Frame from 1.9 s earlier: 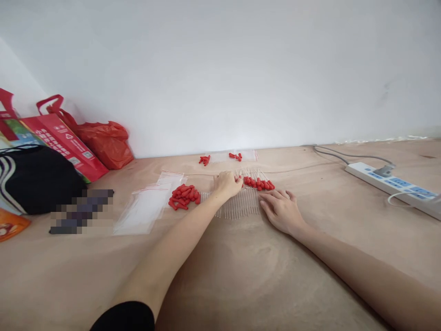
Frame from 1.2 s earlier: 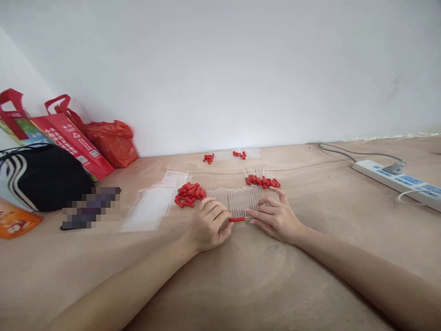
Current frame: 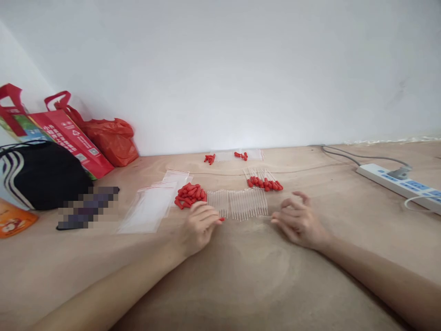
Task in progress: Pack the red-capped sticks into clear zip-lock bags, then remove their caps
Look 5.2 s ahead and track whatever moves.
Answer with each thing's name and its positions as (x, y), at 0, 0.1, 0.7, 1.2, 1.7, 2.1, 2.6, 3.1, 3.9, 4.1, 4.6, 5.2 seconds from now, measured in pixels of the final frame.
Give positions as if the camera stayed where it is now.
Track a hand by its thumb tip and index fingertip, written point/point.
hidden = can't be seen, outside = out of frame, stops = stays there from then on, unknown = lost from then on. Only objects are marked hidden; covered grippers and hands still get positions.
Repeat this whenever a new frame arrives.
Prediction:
red rubber cap: (220, 219) (209, 220) (178, 198) (183, 199) hidden hidden hidden hidden hidden hidden hidden hidden
clear dropper stick: (271, 218) (274, 209) (274, 197) (268, 201) (269, 205) (270, 207) (270, 207) hidden hidden hidden hidden hidden
red rubber cap: hidden hidden hidden hidden hidden hidden (273, 182) (237, 208) (239, 224) (240, 226) (192, 211) (180, 198)
clear dropper stick: hidden hidden hidden hidden hidden hidden (267, 174) (230, 189) (249, 223) (251, 226) (279, 201) (272, 198)
left hand: (222, 223)/(224, 226) (210, 220)/(214, 220) (175, 198)/(177, 199) (181, 201)/(182, 200) (233, 225)/(237, 226) (237, 226)/(240, 227) (238, 226)/(240, 227) (240, 209)/(243, 213) (240, 226)/(239, 227) (241, 229)/(238, 232) (188, 214)/(196, 207) (176, 198)/(178, 198)
right hand: (274, 220)/(271, 222) (280, 212)/(275, 211) (280, 201)/(277, 201) (273, 204)/(269, 199) (269, 203)/(266, 196) (266, 186)/(265, 181) (275, 180)/(268, 178) (248, 224)/(238, 223) (252, 223)/(251, 223) (252, 226)/(253, 225) (288, 204)/(283, 202) (279, 203)/(275, 201)

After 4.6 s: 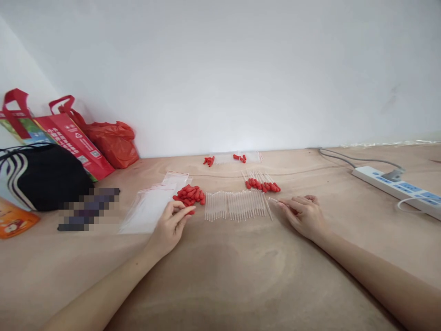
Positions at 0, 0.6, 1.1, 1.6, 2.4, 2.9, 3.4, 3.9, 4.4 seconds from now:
red rubber cap: (191, 212) (179, 200) (177, 200) (178, 201) hidden hidden hidden hidden hidden
red rubber cap: hidden hidden hidden hidden (278, 189) (278, 189) (279, 187) (262, 199) (251, 216)
clear dropper stick: hidden hidden hidden hidden hidden (271, 179) (271, 179) (247, 195) (238, 216)
left hand: (187, 215)/(195, 208) (176, 199)/(178, 199) (174, 201)/(172, 197) (179, 209)/(175, 204) (179, 211)/(176, 200) (177, 213)/(174, 212) (180, 203)/(175, 202) (197, 212)/(193, 201) (236, 216)/(239, 215)
right hand: (285, 205)/(280, 204) (276, 205)/(273, 203) (270, 209)/(270, 203) (273, 216)/(272, 206) (279, 202)/(279, 198) (273, 187)/(274, 188) (280, 185)/(280, 188) (269, 202)/(265, 202) (252, 219)/(251, 216)

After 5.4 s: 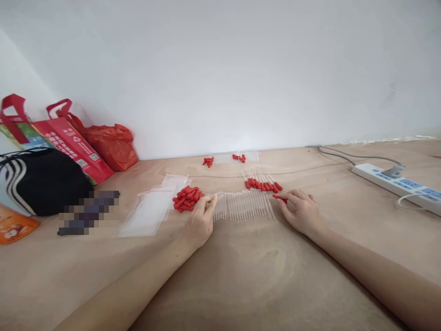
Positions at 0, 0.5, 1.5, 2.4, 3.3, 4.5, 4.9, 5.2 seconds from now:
red rubber cap: hidden hidden (284, 180) (243, 226) (282, 191) (277, 199) stops
clear dropper stick: hidden hidden (277, 169) (233, 226) (213, 198) (217, 196) hidden hidden
left hand: (210, 210)/(220, 197) (212, 203)/(217, 203) (221, 217)/(221, 204) (233, 226)/(231, 228) (210, 204)/(217, 195) (233, 216)/(227, 206) (229, 217)/(226, 209) (229, 216)/(226, 209)
right hand: (282, 200)/(277, 198) (280, 188)/(284, 189) (283, 179)/(285, 188) (247, 226)/(249, 225) (279, 193)/(277, 191) (271, 185)/(276, 190) (273, 185)/(277, 193) (273, 185)/(279, 194)

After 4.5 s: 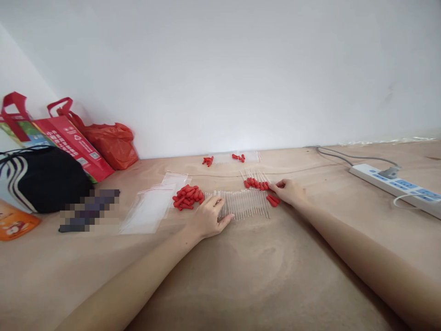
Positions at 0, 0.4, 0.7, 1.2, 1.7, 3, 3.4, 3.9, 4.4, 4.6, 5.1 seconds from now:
red rubber cap: (270, 186) (271, 186) (272, 186) (269, 193) (244, 215) (277, 192) (278, 195) stops
clear dropper stick: (265, 177) (265, 177) (266, 177) (259, 181) (233, 217) (221, 198) (221, 196) hidden hidden hidden hidden
left hand: (231, 215)/(226, 205) (228, 215)/(225, 207) (228, 215)/(224, 208) (226, 212)/(226, 197) (232, 216)/(233, 216) (220, 202)/(226, 202) (228, 210)/(231, 208) (232, 220)/(230, 205) stops
right hand: (269, 184)/(274, 190) (271, 185)/(275, 192) (271, 185)/(277, 193) (272, 188)/(273, 190) (245, 218)/(246, 213) (278, 193)/(280, 195) (277, 192)/(278, 199) (275, 184)/(277, 189) (275, 187)/(280, 196) (273, 184)/(278, 191) (270, 180)/(274, 188)

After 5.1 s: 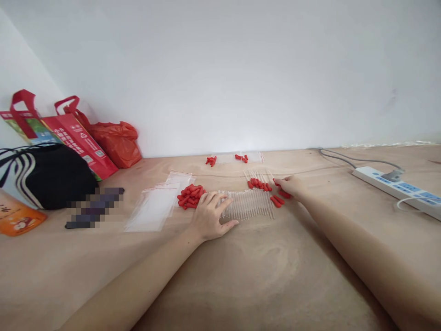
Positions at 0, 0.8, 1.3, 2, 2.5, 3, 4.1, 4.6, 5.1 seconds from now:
red rubber cap: (277, 183) (255, 219) (254, 224) (282, 190) (284, 196) stops
clear dropper stick: (270, 174) (242, 219) (241, 224) (220, 196) (225, 198) (229, 197) hidden hidden hidden
red rubber cap: hidden hidden hidden hidden hidden hidden (271, 181) (254, 220) (254, 223)
clear dropper stick: hidden hidden hidden hidden hidden hidden (265, 170) (242, 219) (241, 223)
left hand: (237, 221)/(233, 203) (237, 219)/(240, 216) (234, 221)/(233, 224) (217, 201)/(221, 201) (223, 203)/(228, 202) (230, 212)/(233, 206) (234, 215)/(228, 197) (239, 220)/(242, 214) (238, 223)/(237, 223)
right hand: (273, 180)/(277, 189) (258, 221)/(251, 214) (259, 226)/(257, 228) (285, 191)/(285, 194) (284, 193)/(284, 198) (284, 192)/(283, 197) (271, 182)/(274, 189) (258, 220)/(259, 222) (255, 223)/(255, 223)

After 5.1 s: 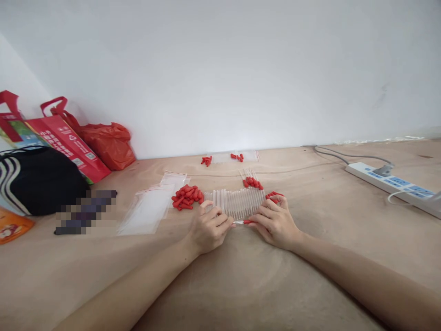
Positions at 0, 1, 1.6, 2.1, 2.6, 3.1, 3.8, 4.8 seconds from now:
red rubber cap: (248, 222) (278, 192) (278, 192) hidden hidden hidden (279, 193) (279, 193)
clear dropper stick: (236, 222) (225, 195) (226, 195) hidden hidden hidden hidden hidden
red rubber cap: hidden hidden hidden (260, 185) (260, 185) (255, 203) (249, 219) (251, 229)
clear dropper stick: hidden hidden hidden (253, 174) (253, 175) (237, 195) (238, 220) (241, 228)
left hand: (233, 223)/(233, 223) (224, 198)/(227, 202) (243, 218)/(234, 208) (230, 224)/(233, 205) (230, 215)/(230, 203) (229, 212)/(231, 197) (239, 219)/(238, 220) (238, 225)/(235, 227)
right hand: (250, 222)/(250, 222) (279, 189)/(281, 193) (277, 190)/(277, 192) (272, 184)/(273, 187) (259, 186)/(264, 191) (261, 205)/(260, 206) (249, 222)/(249, 219) (257, 231)/(260, 234)

